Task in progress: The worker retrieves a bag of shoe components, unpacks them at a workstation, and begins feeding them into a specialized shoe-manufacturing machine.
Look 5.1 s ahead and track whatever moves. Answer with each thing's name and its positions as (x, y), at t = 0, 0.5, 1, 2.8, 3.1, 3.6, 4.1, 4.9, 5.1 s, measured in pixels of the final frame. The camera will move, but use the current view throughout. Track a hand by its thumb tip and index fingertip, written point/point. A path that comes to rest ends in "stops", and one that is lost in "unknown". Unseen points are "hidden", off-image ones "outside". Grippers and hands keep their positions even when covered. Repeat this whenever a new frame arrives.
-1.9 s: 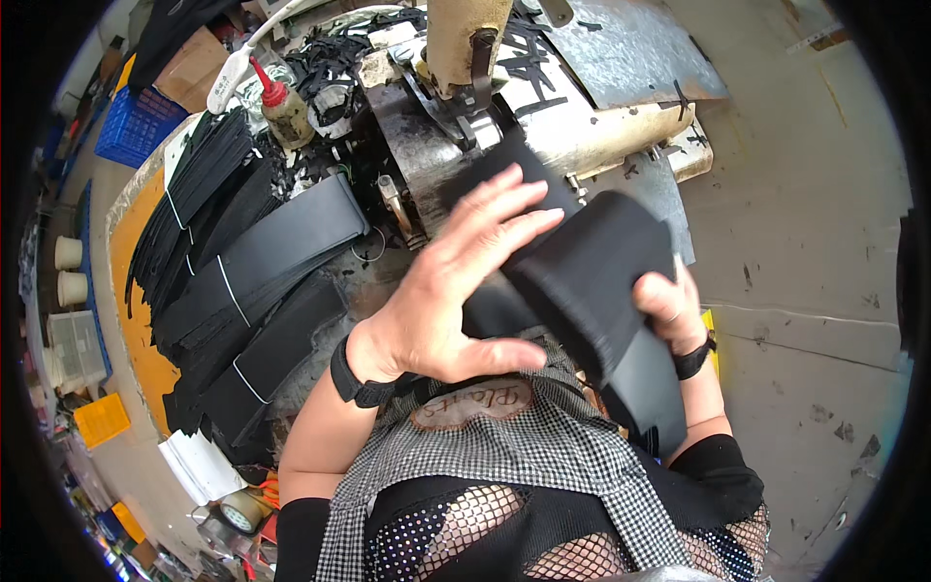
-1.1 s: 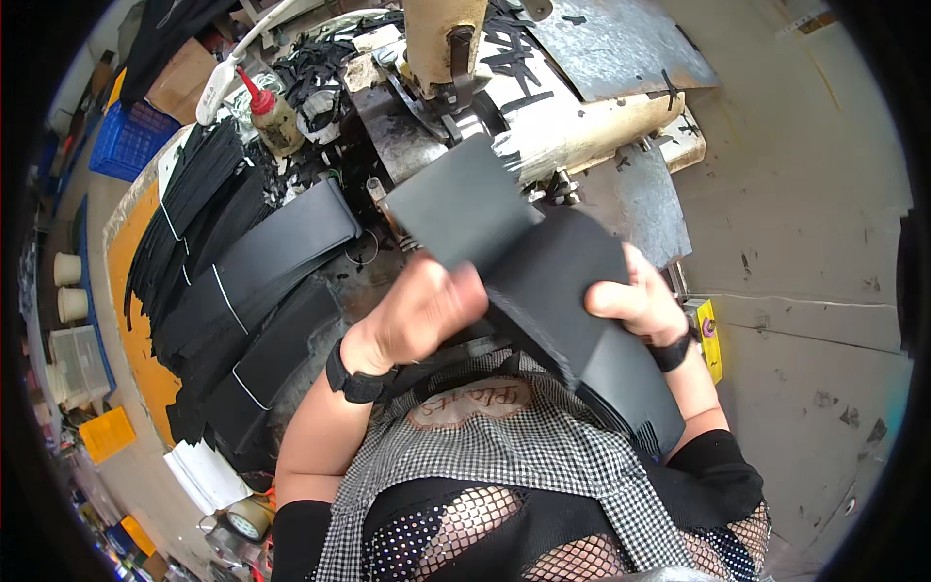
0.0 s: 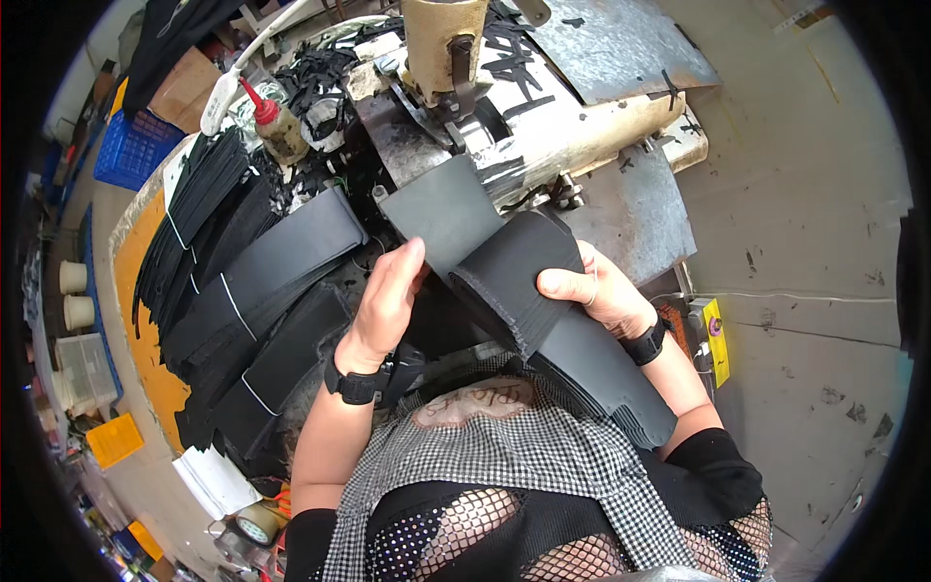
stack of black leather shoe pieces: (524, 284) (585, 233) (513, 282) (558, 238) (547, 299) (571, 231) (503, 283) (503, 289) (496, 278)
left hand: (399, 243)/(437, 245) (462, 217)/(478, 217) (406, 222)/(423, 225) (435, 206)/(457, 210) (485, 286)/(500, 232) (460, 217)/(478, 218) (399, 226)/(424, 235) (386, 232)/(439, 229) (396, 223)/(423, 243)
right hand: (541, 279)/(514, 271) (607, 211)/(586, 205) (526, 278)/(499, 261) (568, 222)/(549, 210) (568, 334)/(544, 289) (589, 215)/(568, 200) (512, 292)/(492, 275) (514, 312)/(498, 297) (505, 280)/(493, 280)

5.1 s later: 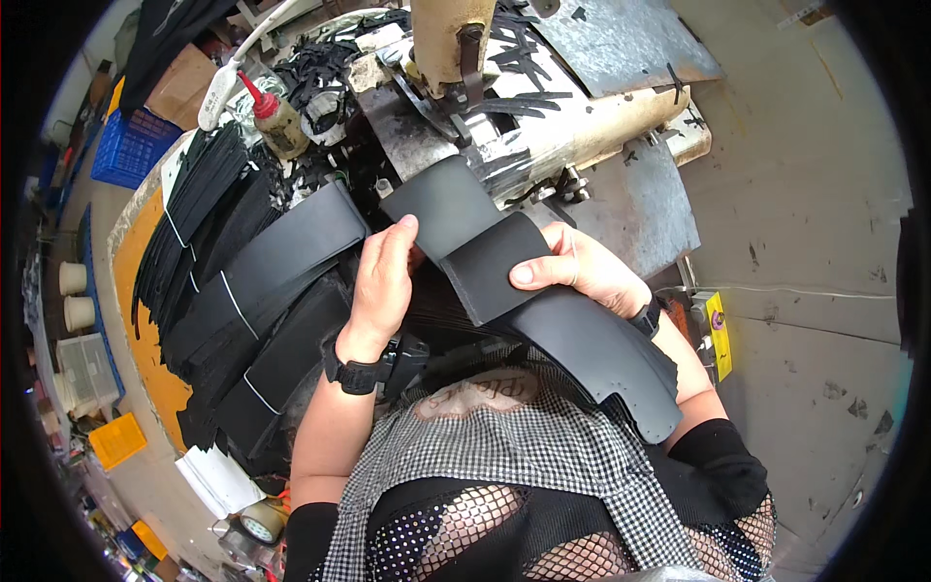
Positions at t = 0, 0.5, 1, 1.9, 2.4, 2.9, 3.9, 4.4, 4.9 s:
stack of black leather shoe pieces: (502, 274) (593, 247) (512, 292) (538, 202) (540, 254) (568, 238) (638, 58) stops
left hand: (398, 219)/(426, 239) (511, 275)/(508, 206) (407, 215)/(425, 221) (589, 264)/(592, 197) (535, 314)/(572, 196) (584, 294)/(585, 190) (436, 352)/(433, 295) (420, 339)/(394, 285) (427, 337)/(416, 299)
right hand: (512, 276)/(499, 276) (622, 277)/(598, 253) (517, 275)/(523, 294) (564, 314)/(580, 301) (542, 351)/(544, 329) (576, 325)/(562, 297) (647, 39)/(631, 13) (602, 220)/(581, 174) (539, 323)/(528, 287)

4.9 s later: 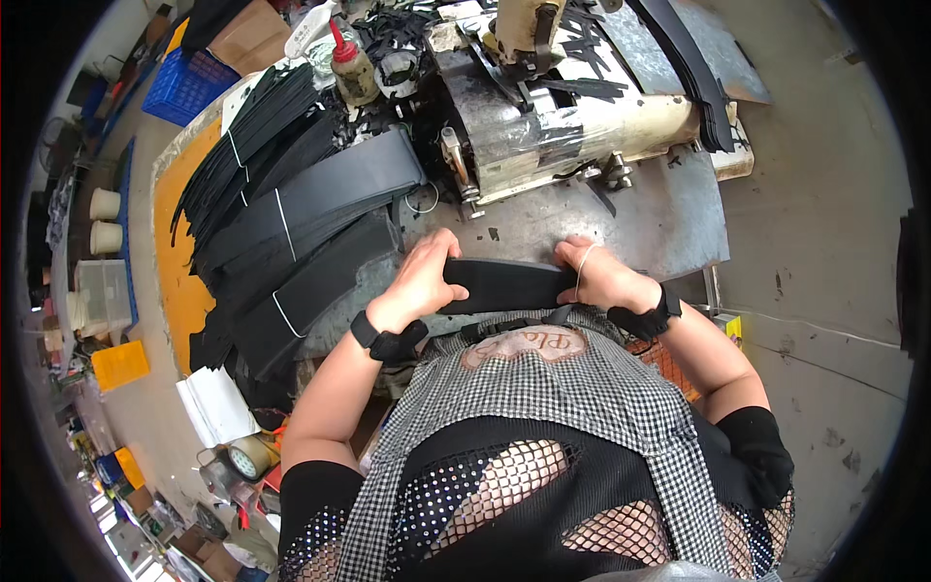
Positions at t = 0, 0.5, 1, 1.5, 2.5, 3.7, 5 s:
stack of black leather shoe pieces: (509, 284) (539, 256) (538, 257) (537, 251) (552, 267) (571, 226) (613, 192)
left hand: (459, 291)/(456, 252) (476, 261)/(471, 230) (477, 263)/(476, 230) (477, 253)/(473, 229) (497, 246)/(560, 216) (495, 181)/(526, 203) (506, 150)/(540, 174)
right hand: (567, 298)/(562, 262) (560, 269)/(555, 237) (551, 274)/(541, 233) (545, 289)/(521, 261) (553, 240)/(532, 249) (587, 237)/(571, 234) (634, 184)/(615, 178)

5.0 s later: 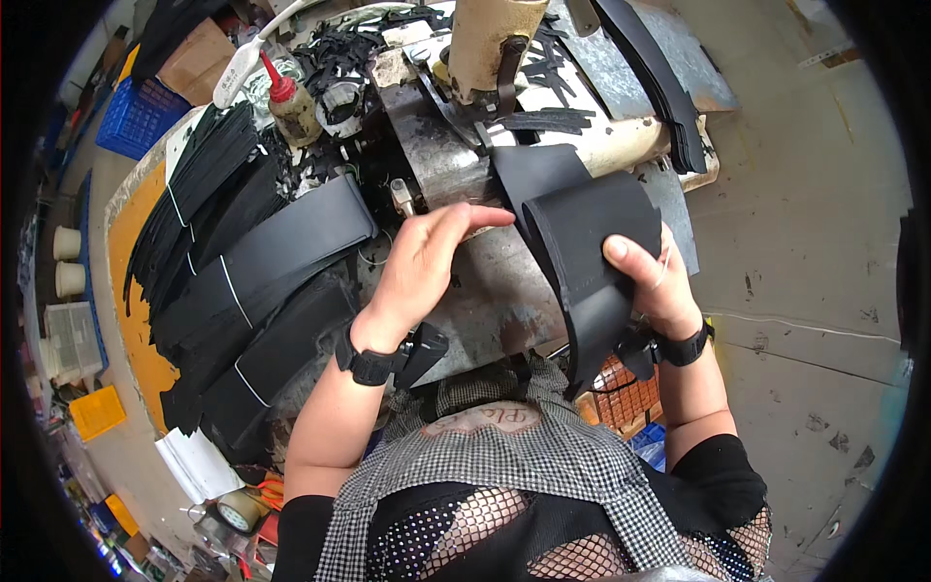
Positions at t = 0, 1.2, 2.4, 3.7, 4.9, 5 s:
stack of black leather shoe pieces: (585, 247) (559, 237) (563, 298) (590, 234) (550, 286) (533, 283)
left hand: (464, 205)/(501, 224) (471, 221)/(480, 188) (524, 317)/(533, 232) (481, 201)/(497, 208) (470, 237)/(481, 268) (431, 222)/(444, 252)
right hand: (609, 240)/(587, 228) (586, 230)/(560, 220) (585, 339)/(568, 307) (600, 225)/(583, 212) (559, 325)/(548, 297) (537, 311)/(528, 295)

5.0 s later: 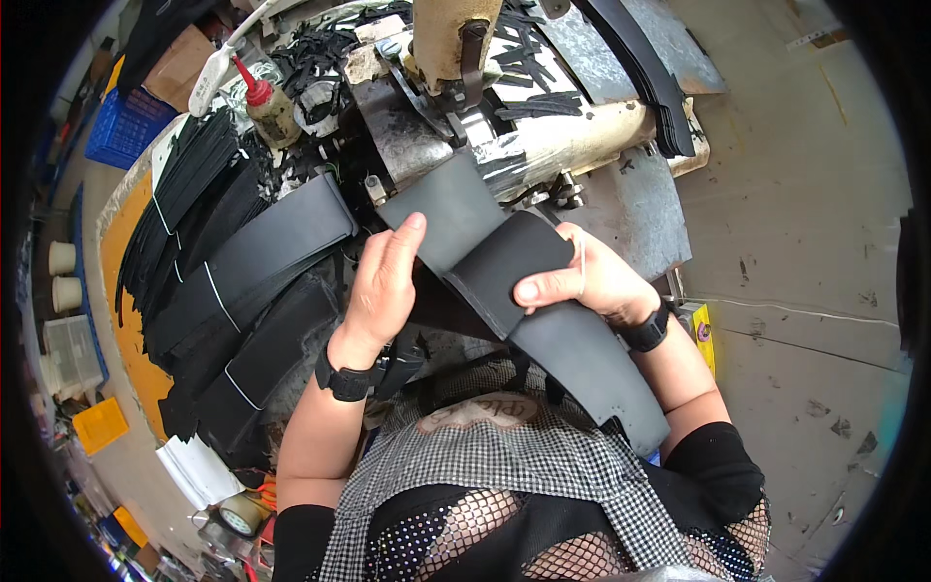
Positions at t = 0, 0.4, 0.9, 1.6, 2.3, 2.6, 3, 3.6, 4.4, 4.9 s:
stack of black leather shoe pieces: (646, 65) (646, 65) (646, 65) (646, 65) (646, 65) (646, 65) (646, 65) (646, 65) (660, 47) (603, 251)
stack of black leather shoe pieces: (512, 276) (575, 216) (525, 295) (613, 233) (565, 217) (599, 197) (701, 67) (641, 56) (677, 37) (614, 239)
left hand: (407, 219)/(423, 248) (457, 194)/(476, 201) (419, 218)/(420, 264) (504, 196)/(520, 204) (591, 267)/(619, 198) (616, 257)/(637, 174) (609, 226)/(601, 172) (403, 328)/(405, 290) (394, 390)/(394, 332) (503, 319)/(498, 295)
right hand: (516, 305)/(508, 289) (579, 208)/(580, 206) (520, 303)/(523, 303) (603, 222)/(614, 231) (560, 321)/(563, 302) (601, 301)/(598, 274) (717, 75)/(708, 31) (634, 28)/(630, 30) (689, 96)/(726, 69) (652, 244)/(672, 243)

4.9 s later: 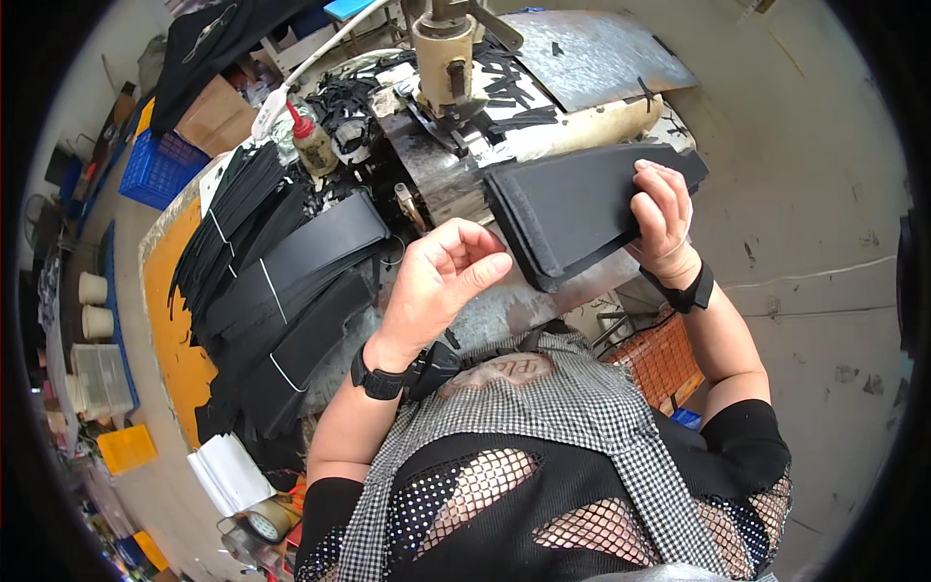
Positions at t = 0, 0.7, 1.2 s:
stack of black leather shoe pieces: (589, 226) (569, 247) (522, 267)
stack of black leather shoe pieces: (589, 207) (568, 233) (521, 260)
left hand: (500, 264)/(497, 251) (513, 301)/(509, 280) (488, 296)/(485, 277)
right hand: (625, 209)/(635, 198) (599, 238)/(600, 225) (546, 285)/(534, 252)

